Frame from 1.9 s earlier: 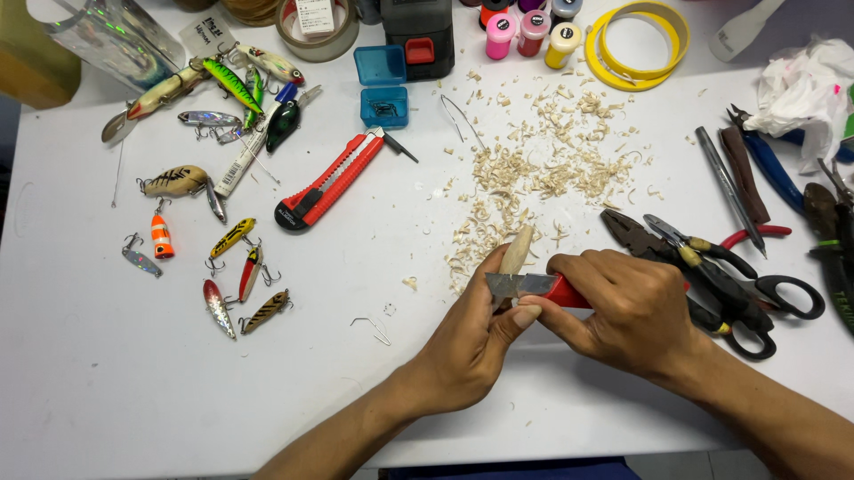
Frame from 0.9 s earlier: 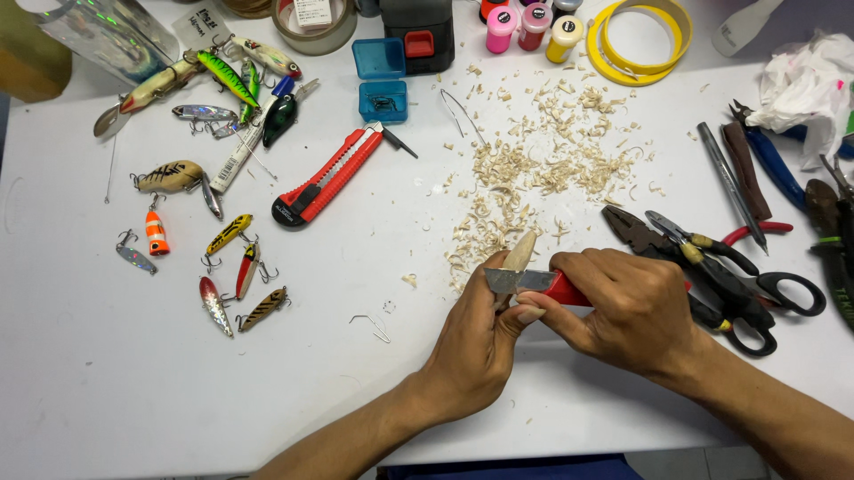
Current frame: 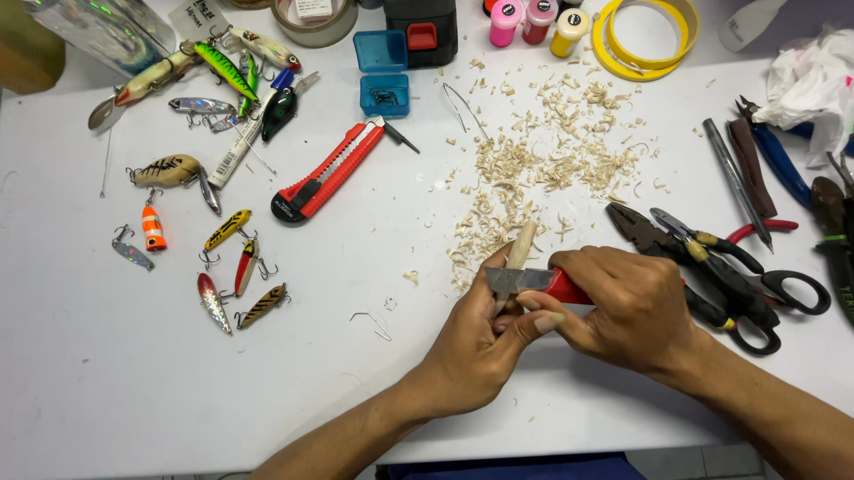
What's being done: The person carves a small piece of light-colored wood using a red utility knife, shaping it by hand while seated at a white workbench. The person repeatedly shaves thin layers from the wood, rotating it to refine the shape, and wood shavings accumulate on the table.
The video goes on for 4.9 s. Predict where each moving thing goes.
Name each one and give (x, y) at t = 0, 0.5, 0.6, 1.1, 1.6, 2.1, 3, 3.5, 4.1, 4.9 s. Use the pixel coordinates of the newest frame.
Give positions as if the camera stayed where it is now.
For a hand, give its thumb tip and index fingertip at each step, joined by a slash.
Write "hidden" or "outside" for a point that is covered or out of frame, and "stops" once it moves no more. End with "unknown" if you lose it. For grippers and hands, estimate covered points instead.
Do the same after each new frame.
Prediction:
small light-colored wood piece: (515, 263) (516, 266) (516, 265) (515, 275) (504, 277) (515, 267) (514, 272) (509, 286) (511, 269) (512, 270)
red utility knife with extended blade: (560, 285) (563, 288) (562, 287) (562, 285) (586, 266) (562, 288) (562, 284) (571, 278) (561, 290) (563, 285)
left hand: (552, 314)/(532, 229) (546, 313)/(538, 268) (544, 311)/(534, 276) (542, 308)/(529, 299) (565, 330)/(543, 257) (552, 314)/(533, 231) (542, 307)/(519, 291) (549, 306)/(526, 297) (563, 326)/(545, 264) (555, 319)/(526, 299)
right hand: (525, 298)/(565, 281) (524, 301)/(569, 285) (524, 300)/(573, 285) (523, 292)/(575, 296) (558, 274)/(576, 264) (523, 304)/(571, 285) (526, 289)/(582, 295) (532, 285)/(589, 294) (527, 298)/(567, 283) (523, 296)/(586, 295)

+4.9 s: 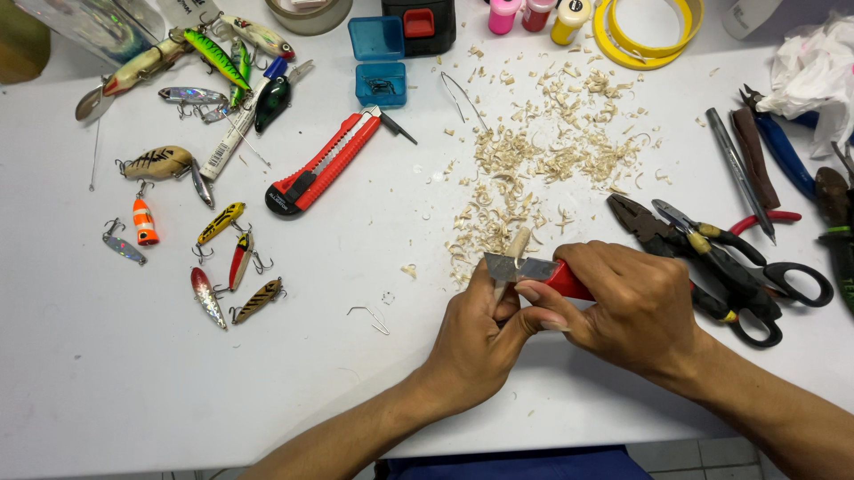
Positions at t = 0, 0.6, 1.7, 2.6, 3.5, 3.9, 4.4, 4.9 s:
small light-colored wood piece: (510, 263) (506, 275) (530, 278) (515, 271) (515, 273) (516, 273) (514, 274) (511, 279)
red utility knife with extended blade: (562, 277) (577, 266) (623, 230) (564, 286) stops
left hand: (553, 312)/(524, 292) (551, 304)/(507, 306) (507, 252)/(567, 283) (565, 349)/(545, 251) (561, 322)/(554, 262) (560, 324)/(557, 264) (553, 317)/(550, 274) (552, 312)/(532, 300)
right hand: (521, 289)/(585, 288) (535, 270)/(586, 280) (572, 240)/(551, 257) (534, 303)/(572, 282) (531, 301)/(573, 289) (532, 308)/(563, 286) (531, 304)/(583, 295) (533, 293)/(581, 290)

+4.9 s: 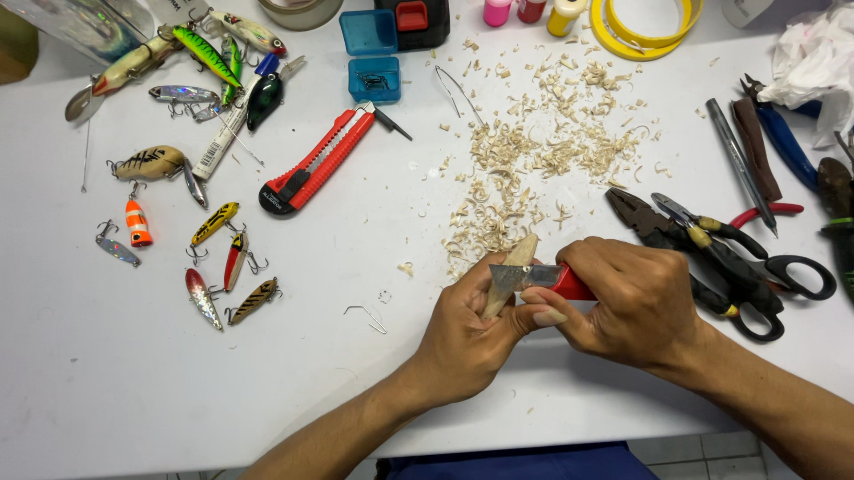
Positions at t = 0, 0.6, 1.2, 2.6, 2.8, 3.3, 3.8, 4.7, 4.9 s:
left hand: (550, 310)/(530, 297) (547, 301)/(533, 294) (570, 348)/(537, 299) (568, 325)/(525, 331) (566, 323)/(527, 335) (566, 326)/(542, 322) (565, 327)/(510, 321) (572, 345)/(510, 338) (569, 335)/(535, 355)
right hand: (530, 290)/(580, 287) (532, 283)/(594, 289) (539, 292)/(569, 271) (521, 296)/(586, 291) (522, 295)/(586, 290) (525, 292)/(587, 288) (522, 297)/(586, 285) (518, 307)/(583, 293) (519, 302)/(587, 294)

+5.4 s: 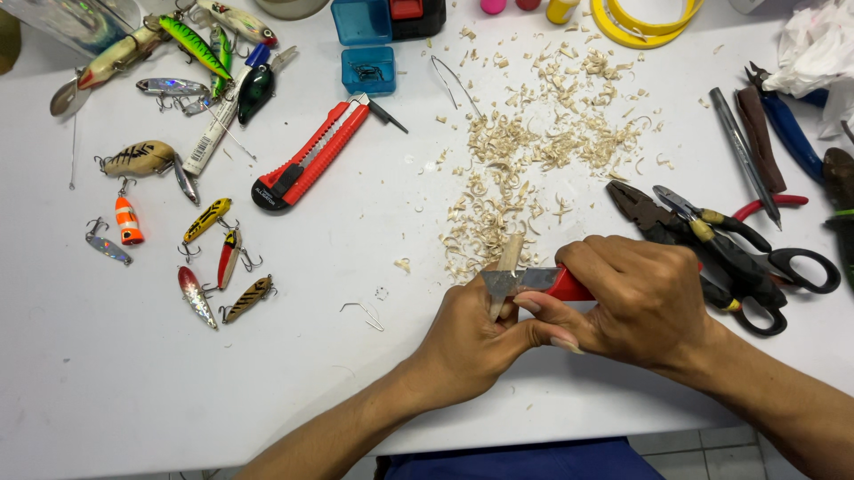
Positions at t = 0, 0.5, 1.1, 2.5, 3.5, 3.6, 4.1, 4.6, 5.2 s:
small light-colored wood piece: (506, 272) (504, 277) (508, 277) (503, 258) (536, 284) (537, 283) (530, 266) (523, 264) (521, 262)
red utility knife with extended blade: (562, 284) (562, 281) (563, 282) (601, 212) (618, 232) (622, 234) (632, 221) (629, 228) (623, 230)
left hand: (568, 334)/(528, 343) (570, 329)/(531, 337) (571, 333)/(525, 336) (527, 272)/(520, 287) (528, 320)/(534, 300) (523, 318)/(540, 301) (504, 291)/(520, 271) (494, 282)/(504, 266) (493, 280)/(502, 267)
right hand: (516, 297)/(586, 290) (520, 294)/(585, 286) (521, 298)/(590, 289) (604, 214)/(576, 242) (564, 242)/(549, 252) (564, 241)/(564, 263) (573, 230)/(569, 241) (567, 236)/(564, 247) (565, 241)/(564, 249)

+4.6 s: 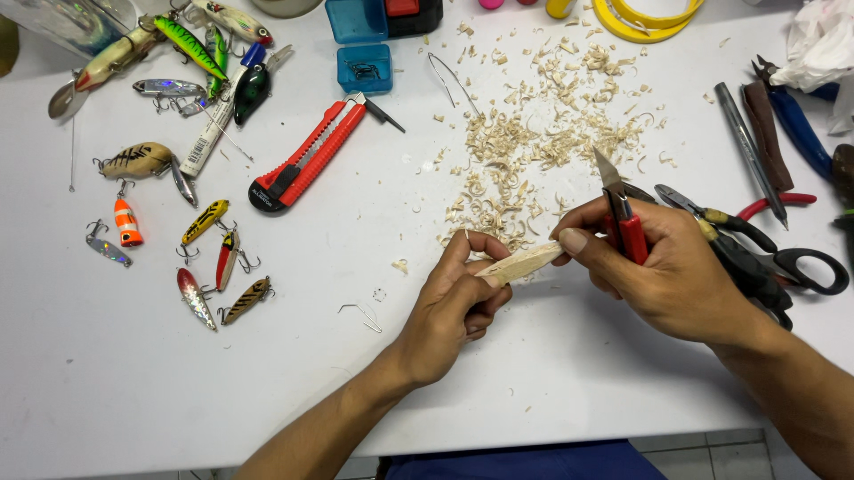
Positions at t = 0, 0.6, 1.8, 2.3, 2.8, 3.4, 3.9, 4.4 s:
small light-colored wood piece: (519, 264) (517, 262) (523, 255) (501, 243) (494, 245) (498, 235) (514, 251) (500, 255)
red utility knife with extended blade: (627, 227) (621, 229) (636, 220) (619, 239) (586, 263) (605, 239) (599, 232) (595, 233)
left hand: (490, 283)/(500, 266) (488, 280)/(498, 267) (489, 260)/(506, 250) (498, 271)/(509, 228) (521, 274)/(523, 266) (523, 277)/(499, 241) (502, 268)/(546, 253) (478, 295)/(514, 288)
right hand: (564, 236)/(561, 247) (562, 240)/(561, 248) (564, 233)/(565, 240) (553, 261)/(545, 255) (532, 284)/(526, 286) (589, 238)/(547, 262) (612, 222)/(549, 259) (609, 234)/(557, 253)

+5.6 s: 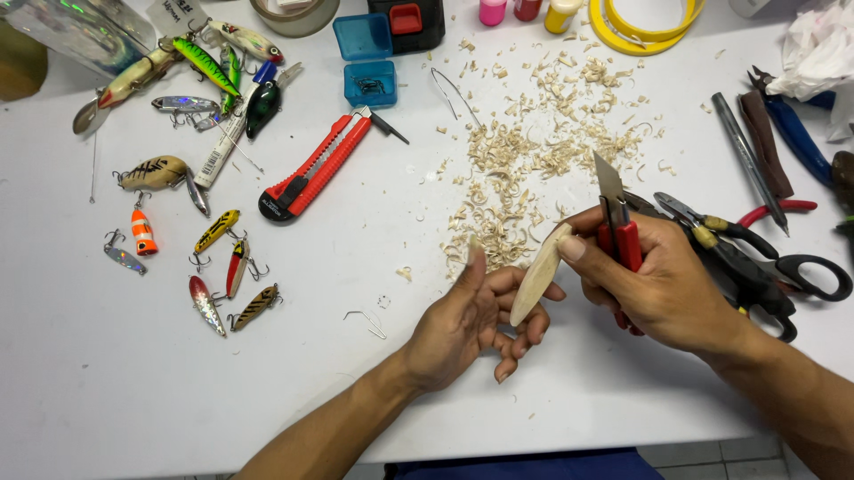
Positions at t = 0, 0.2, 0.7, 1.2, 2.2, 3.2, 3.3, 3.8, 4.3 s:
small light-colored wood piece: (538, 276) (540, 271) (528, 264) (535, 274) (531, 268) (521, 264) stops
left hand: (473, 246)/(563, 299) (514, 273)/(566, 295) (499, 258)/(536, 294) (514, 280)/(558, 294) (505, 263)/(551, 281) (479, 239)/(539, 278) (484, 241)/(539, 280) (502, 263)/(548, 281) (498, 258)/(543, 278)

